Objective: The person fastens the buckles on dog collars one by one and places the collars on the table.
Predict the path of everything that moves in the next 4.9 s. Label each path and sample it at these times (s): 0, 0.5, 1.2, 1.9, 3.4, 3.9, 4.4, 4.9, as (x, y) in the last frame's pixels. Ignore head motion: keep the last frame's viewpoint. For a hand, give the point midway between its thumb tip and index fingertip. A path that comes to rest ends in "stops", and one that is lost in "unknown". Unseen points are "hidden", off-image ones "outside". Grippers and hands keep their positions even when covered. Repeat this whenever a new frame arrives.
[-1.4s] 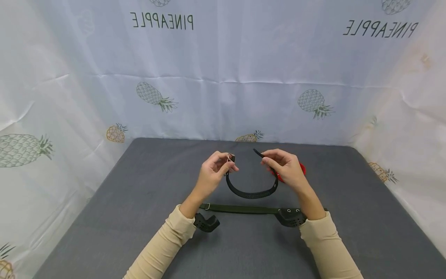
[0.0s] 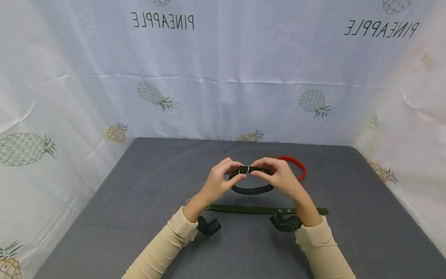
left hand: (245, 175) (250, 177) (243, 170) (246, 176) (244, 170) (241, 168) (239, 167) (235, 163)

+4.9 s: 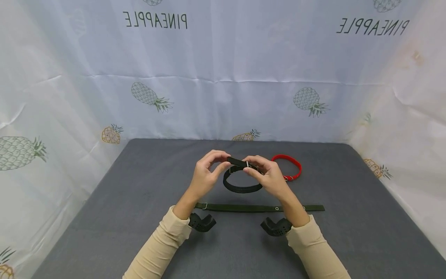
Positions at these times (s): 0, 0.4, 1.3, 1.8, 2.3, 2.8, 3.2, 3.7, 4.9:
left hand: (230, 162) (226, 159) (230, 159) (239, 168) (238, 171) (238, 172) (239, 173) (238, 172) (241, 174)

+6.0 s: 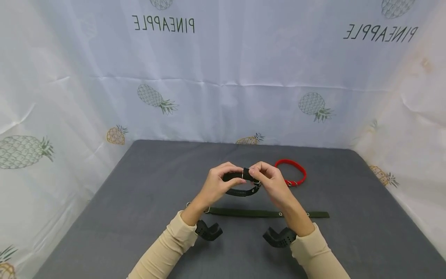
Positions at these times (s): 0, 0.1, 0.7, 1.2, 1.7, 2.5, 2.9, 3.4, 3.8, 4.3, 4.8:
black dog collar: (242, 183) (242, 183) (241, 182) (241, 183) (242, 185) (243, 185) (243, 184) (243, 179) (241, 178) (247, 170) (246, 164)
left hand: (245, 179) (245, 179) (246, 179) (245, 180) (245, 180) (244, 177) (245, 177) (242, 171) (239, 168) (223, 171) (210, 186)

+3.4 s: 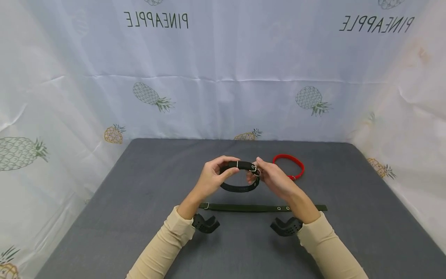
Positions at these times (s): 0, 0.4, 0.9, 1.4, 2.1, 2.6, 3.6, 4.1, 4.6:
black dog collar: (240, 176) (238, 175) (244, 166) (244, 160) (242, 159) (243, 163) stops
left hand: (239, 167) (236, 165) (220, 168) (208, 183) (206, 185) (207, 186) (208, 181) (204, 181) (199, 195)
right hand: (251, 168) (255, 173) (258, 167) (252, 165) (246, 166) (243, 172) (248, 171) (273, 177) (296, 197)

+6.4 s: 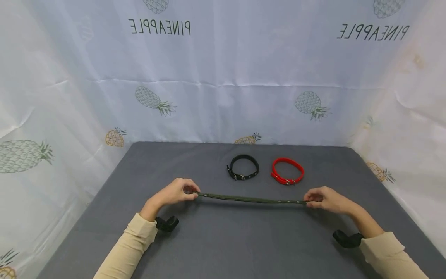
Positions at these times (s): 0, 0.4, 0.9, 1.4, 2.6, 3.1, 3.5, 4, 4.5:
olive green dog collar: (252, 200) (252, 190) (252, 183) (255, 184) (251, 185) (250, 185) (250, 182) (252, 183) (251, 178)
left hand: (197, 198) (197, 193) (196, 184) (203, 175) (218, 161) (225, 160) (232, 161) (240, 165) (238, 164)
right hand: (307, 206) (311, 199) (311, 192) (309, 176) (278, 157) (265, 158) (257, 160) (253, 161) (254, 165)

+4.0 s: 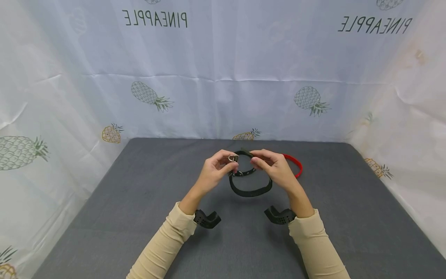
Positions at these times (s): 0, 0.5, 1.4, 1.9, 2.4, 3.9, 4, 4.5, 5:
left hand: (238, 162) (236, 161) (242, 173) (241, 169) (237, 165) (239, 168) (239, 167) stops
right hand: (251, 158) (253, 162) (241, 169) (246, 164) (245, 164) (242, 166) stops

